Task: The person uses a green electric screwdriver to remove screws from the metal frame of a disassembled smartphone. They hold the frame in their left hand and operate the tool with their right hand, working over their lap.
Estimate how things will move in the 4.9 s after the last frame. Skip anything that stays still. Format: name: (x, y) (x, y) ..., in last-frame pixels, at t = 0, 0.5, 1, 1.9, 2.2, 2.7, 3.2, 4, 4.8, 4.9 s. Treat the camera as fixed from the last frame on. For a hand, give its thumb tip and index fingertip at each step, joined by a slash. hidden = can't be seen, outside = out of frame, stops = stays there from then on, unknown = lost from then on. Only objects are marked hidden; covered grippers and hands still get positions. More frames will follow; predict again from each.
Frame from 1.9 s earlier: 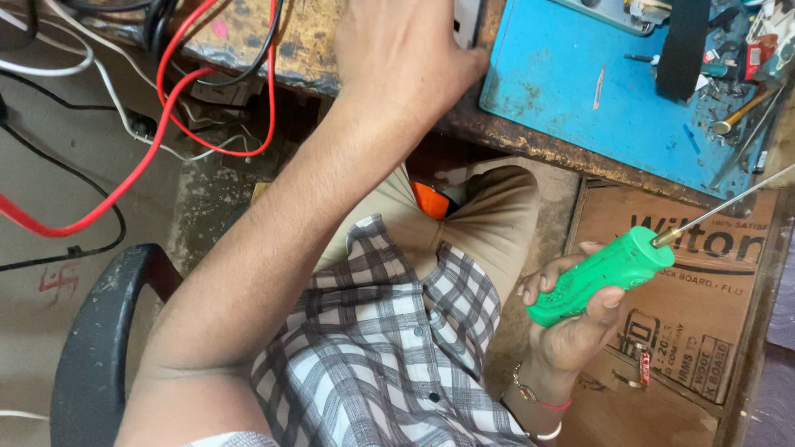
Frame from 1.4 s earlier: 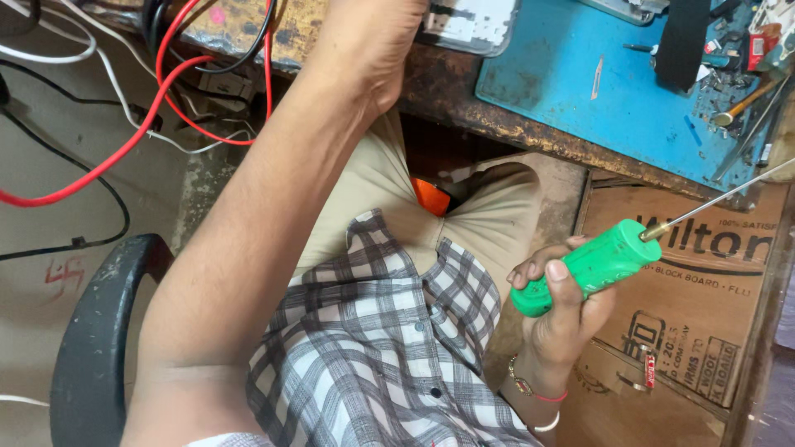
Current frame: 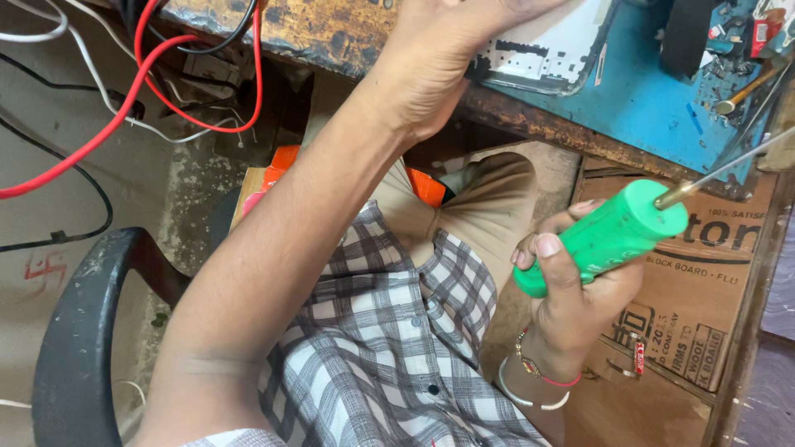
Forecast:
green electric screwdriver: (606, 237) (534, 237) (514, 234) (509, 221) (499, 213) (498, 206) (497, 204) (495, 200) stops
metal smartphone frame: (549, 43) (487, 31) (486, 30) (461, 19) (461, 21) (461, 22) (467, 21) (467, 23) stops
left hand: (531, 6)/outside outside outside outside outside outside outside outside outside outside
right hand: (550, 236)/(581, 215) (526, 249)/(540, 217) (511, 250)/(528, 221) (505, 231)/(518, 200) (496, 223)/(510, 195) (493, 212)/(502, 187) (493, 210)/(503, 184) (491, 205)/(497, 179) stops

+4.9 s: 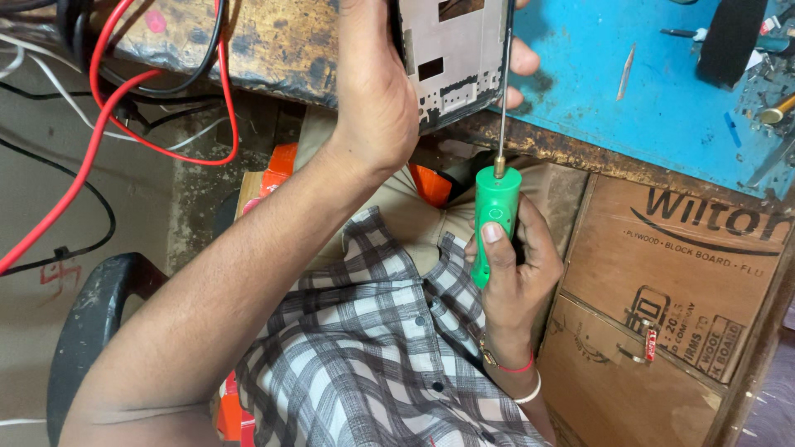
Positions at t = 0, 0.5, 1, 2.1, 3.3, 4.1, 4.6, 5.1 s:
green electric screwdriver: (497, 214) (496, 209) (495, 205) (507, 238) (505, 243) (512, 214) (517, 210) (525, 204)
metal smartphone frame: (455, 47) (455, 48) (458, 49) (452, 54) (444, 50) (472, 15) (473, 14) (482, 17)
left hand: outside/(487, 3) outside/(493, 5) outside outside/(481, 4) outside/(480, 7) outside outside outside
right hand: (492, 222)/(502, 190) (491, 218)/(502, 184) (491, 216)/(504, 182) (503, 249)/(513, 212) (505, 256)/(507, 223) (511, 224)/(521, 190) (517, 220)/(526, 184) (524, 215)/(533, 179)

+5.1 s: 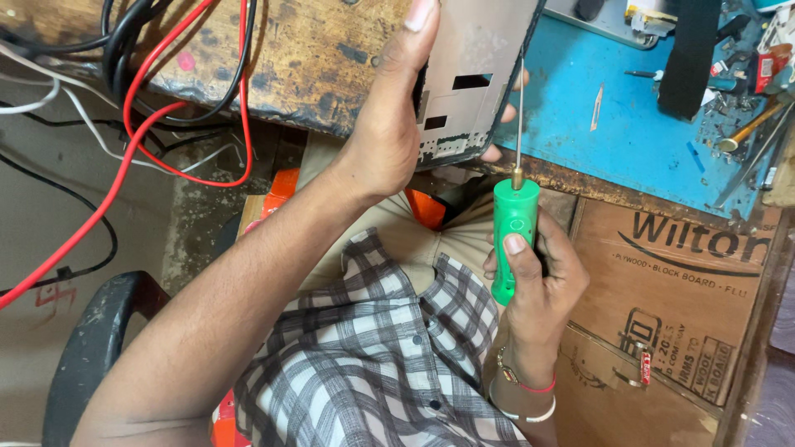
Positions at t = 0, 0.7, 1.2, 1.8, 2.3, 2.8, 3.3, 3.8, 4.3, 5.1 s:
green electric screwdriver: (514, 226) (527, 212) (535, 202) (548, 189) (604, 205) (532, 243) (519, 249) (541, 218) (624, 188) (577, 419)
metal smartphone frame: (475, 65) (480, 68) (481, 70) (483, 71) (478, 73) (464, 79) (447, 82) (471, 85) (478, 87) (464, 76)
left hand: (412, 3)/(507, 37) (417, 9)/(509, 37) (421, 6)/(513, 45) (423, 8)/(513, 50) (413, 10)/(511, 48) (392, 30)/(497, 40) (364, 23)/(495, 25) (396, 8)/(506, 19) (409, 16)/(517, 41) outside/(504, 21)
right hand: (514, 236)/(521, 203) (527, 223)/(528, 191) (534, 207)/(535, 179) (548, 191)/(549, 159) (610, 214)/(606, 182) (529, 258)/(549, 223) (513, 263)/(531, 230) (535, 228)/(552, 192) (633, 186)/(636, 154) (536, 441)/(501, 368)

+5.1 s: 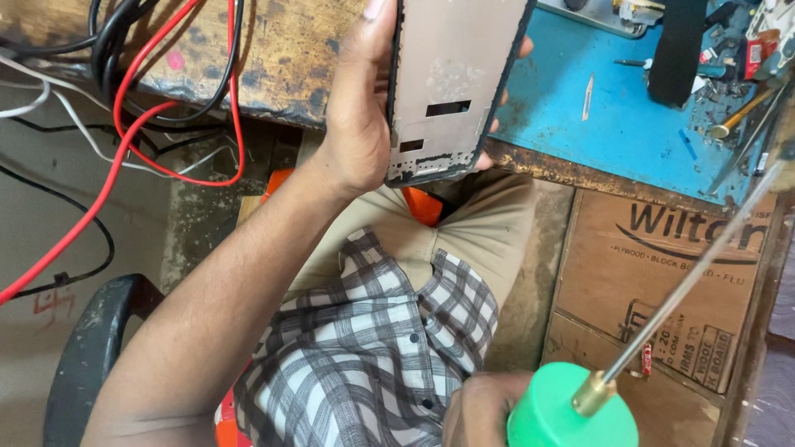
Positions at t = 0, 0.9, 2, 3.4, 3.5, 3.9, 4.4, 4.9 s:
green electric screwdriver: (574, 410) (583, 158) (551, 6) (523, 157) (517, 137) (583, 268) (679, 414) (654, 402)
metal smartphone frame: (456, 72) (291, 182) (330, 132) (269, 176) (264, 183) (267, 188) (336, 171) (235, 157)
black smartphone: hidden (429, 59) (439, 35) (419, 50) (411, 41) outside stops
left hand: outside/(495, 16) (211, 238)/(326, 114) (248, 156)/(372, 82) (171, 208)/(310, 105) (161, 215)/(307, 111) (164, 213)/(336, 142) (237, 175)/(386, 117) (113, 184)/(321, 117)
right hand: (534, 432)/(499, 361) (520, 143)/(561, 127) (535, 43)/outside (468, 171)/(540, 129) (455, 165)/(545, 125) (499, 247)/(574, 194) (589, 402)/(694, 343) (571, 346)/(657, 306)

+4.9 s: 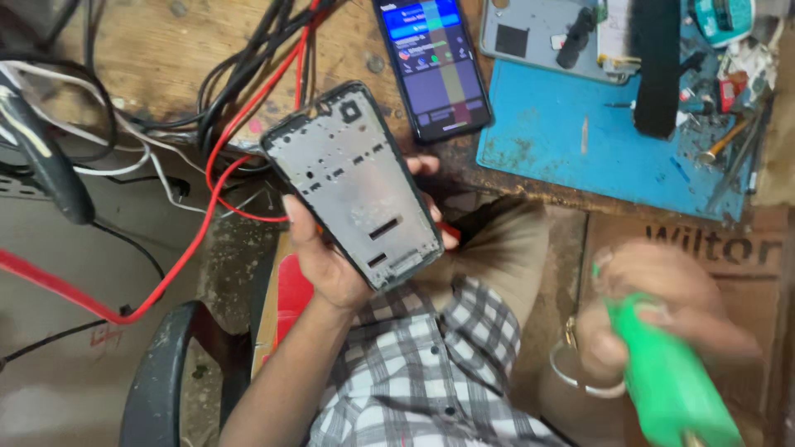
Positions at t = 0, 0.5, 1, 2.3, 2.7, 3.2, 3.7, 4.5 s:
green electric screwdriver: (671, 379) (526, 178) (561, 88) (604, 182) (541, 275) (547, 274) (534, 266) (530, 261)
metal smartphone frame: (355, 186) (381, 188) (393, 139) (429, 59) (422, 74) (414, 84) (405, 85) (408, 87)
black smartphone: (432, 56) (432, 56) (477, 83) (508, 80) stops
left hand: (283, 199)/(410, 163) (312, 194)/(405, 147) (326, 133)/(424, 104) (353, 35)/(473, 34) (352, 65)/(465, 58) (344, 72)/(458, 73) (335, 75)/(451, 72) (334, 72)/(452, 73)
right hand: (601, 336)/(667, 306) (505, 199)/(520, 169) (538, 102)/(538, 62) (579, 188)/(592, 165) (533, 288)/(552, 254) (535, 291)/(559, 252) (519, 277)/(545, 242) (516, 272)/(543, 239)

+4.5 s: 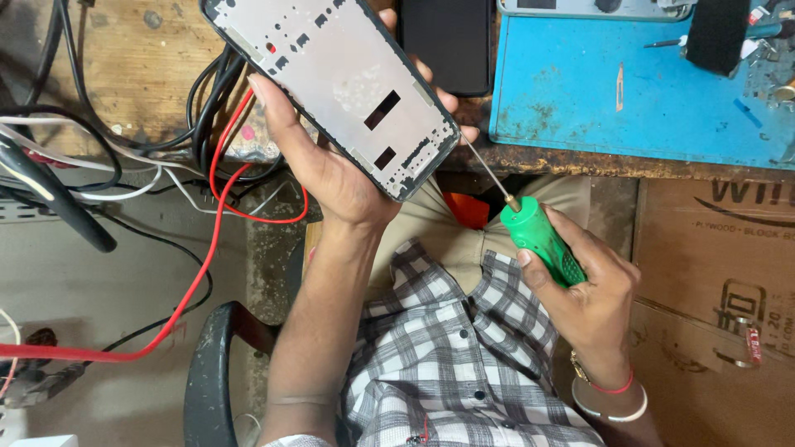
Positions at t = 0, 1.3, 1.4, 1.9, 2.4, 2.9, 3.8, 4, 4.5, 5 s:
green electric screwdriver: (538, 237) (528, 231) (527, 231) (521, 227) (517, 224) (515, 223) (537, 226) (536, 224) (537, 232) (556, 230)
metal smartphone frame: (334, 79) (335, 84) (334, 85) (338, 87) (339, 89) (342, 95) (402, 112) (398, 112) (401, 123) (432, 175)
left hand: (242, 88)/(383, 46) (246, 89)/(385, 48) (244, 89)/(382, 49) (248, 91)/(387, 53) (251, 96)/(389, 53) (258, 100)/(396, 56) (336, 108)/(448, 101) (330, 105)/(447, 94) (338, 114)/(447, 111) (375, 168)/(461, 158)
right hand: (523, 253)/(550, 209) (516, 247)/(537, 203) (515, 245)/(535, 202) (510, 242)/(534, 199) (508, 241)/(534, 199) (505, 238)/(530, 197) (528, 242)/(556, 200) (526, 243)/(554, 200) (527, 248)/(553, 204) (546, 246)/(576, 210)

